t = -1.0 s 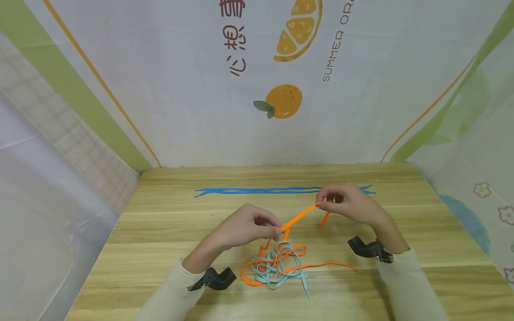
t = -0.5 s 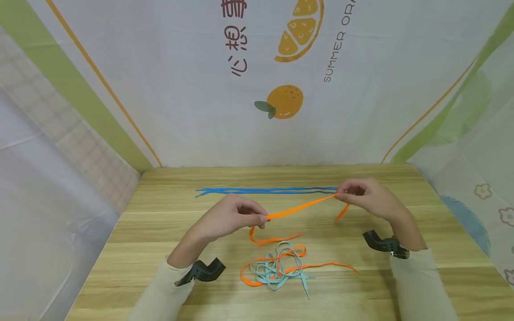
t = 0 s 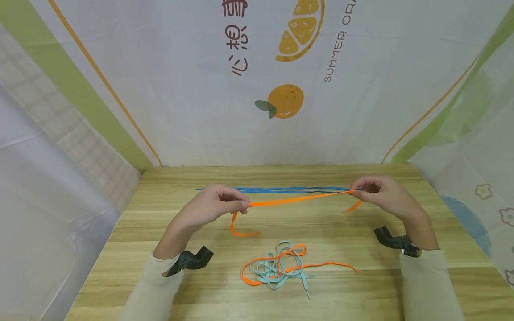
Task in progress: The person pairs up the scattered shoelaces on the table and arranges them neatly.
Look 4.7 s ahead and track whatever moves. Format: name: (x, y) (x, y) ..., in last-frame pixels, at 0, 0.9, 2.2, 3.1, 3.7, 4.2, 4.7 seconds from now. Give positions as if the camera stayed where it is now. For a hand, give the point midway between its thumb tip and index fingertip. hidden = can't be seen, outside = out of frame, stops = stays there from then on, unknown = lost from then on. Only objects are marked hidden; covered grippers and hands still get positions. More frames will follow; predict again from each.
orange shoelace: (284, 202) (292, 195) (290, 200) (290, 205) stops
left hand: (243, 207) (210, 195) (192, 200) (196, 203) (193, 205) (193, 206) (188, 206)
right hand: (349, 195) (369, 195) (382, 200) (376, 198) (375, 203) stops

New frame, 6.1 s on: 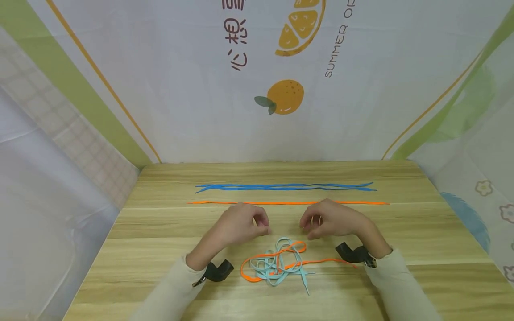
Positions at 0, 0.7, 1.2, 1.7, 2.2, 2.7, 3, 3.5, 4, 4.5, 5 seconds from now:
orange shoelace: (277, 263) (277, 263) (277, 260) (253, 250) (265, 236) (284, 228) (293, 217) (298, 207) (299, 198) (294, 197) (295, 198)
left hand: (264, 232) (280, 248) (283, 250) (271, 237) (267, 237) (267, 243) (260, 238) (247, 225) (220, 204) (202, 199) (194, 200)
right hand: (302, 234) (296, 246) (292, 244) (303, 236) (328, 214) (353, 199) (368, 194) (384, 189) (389, 193) (385, 198) (391, 199)

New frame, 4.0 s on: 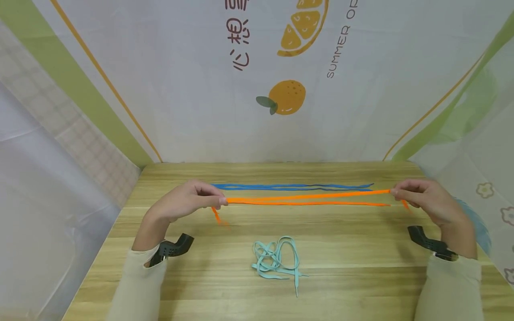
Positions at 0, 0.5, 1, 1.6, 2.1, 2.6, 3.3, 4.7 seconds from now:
orange shoelace: (300, 198) (295, 198) (295, 198) (296, 202) (296, 206) (295, 209) stops
left hand: (221, 204) (202, 199) (194, 199) (192, 202) (191, 205) (193, 206) (192, 207) (184, 200)
right hand: (390, 194) (386, 199) (392, 200) (394, 204) (398, 206) (394, 208) (390, 206) (394, 198)

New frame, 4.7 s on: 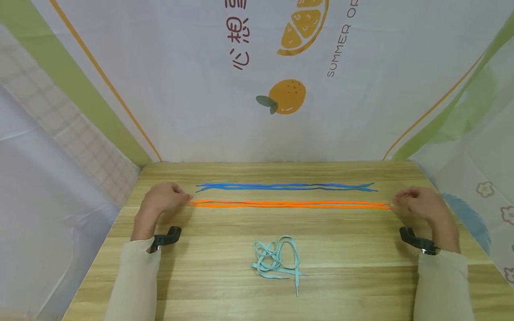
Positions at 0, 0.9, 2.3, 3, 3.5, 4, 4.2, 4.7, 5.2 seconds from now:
mint green shoelace: (270, 255) (270, 255) (273, 255) (280, 243) (283, 236) (286, 230) (289, 228) (292, 226) (293, 224)
left hand: (184, 200) (233, 208) (264, 254) (260, 250) (243, 244) (227, 237) (219, 236) (204, 231) (193, 224)
right hand: (394, 198) (342, 195) (274, 256) (295, 246) (321, 238) (347, 230) (358, 227) (379, 227) (391, 227)

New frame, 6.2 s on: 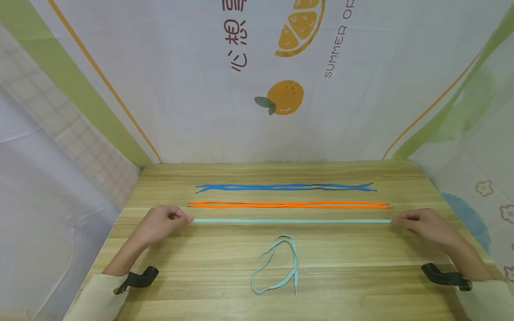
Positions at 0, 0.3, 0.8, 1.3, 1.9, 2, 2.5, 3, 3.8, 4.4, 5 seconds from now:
left hand: (185, 223) (185, 224) (184, 226) (184, 226) (184, 226) (183, 226) (180, 223) (210, 226) (258, 252) (262, 253) (248, 248)
right hand: (390, 220) (388, 221) (384, 222) (383, 221) (382, 222) (382, 222) (383, 220) (353, 229) (299, 280) (296, 282) (310, 271)

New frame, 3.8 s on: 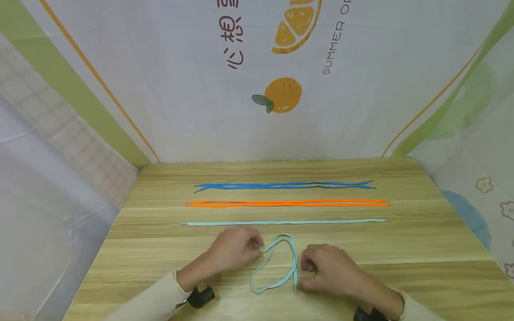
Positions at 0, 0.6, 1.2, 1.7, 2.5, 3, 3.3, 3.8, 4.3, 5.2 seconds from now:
mint green shoelace: (275, 264) (275, 264) (275, 263) (272, 262) (289, 242) (294, 230) (294, 230) (293, 228) (290, 228) (287, 226)
left hand: (257, 251) (261, 253) (246, 247) (221, 242) (180, 238) (167, 234) (167, 233) (172, 232) (177, 232) (177, 231)
right hand: (298, 279) (295, 281) (309, 270) (329, 252) (395, 236) unknown

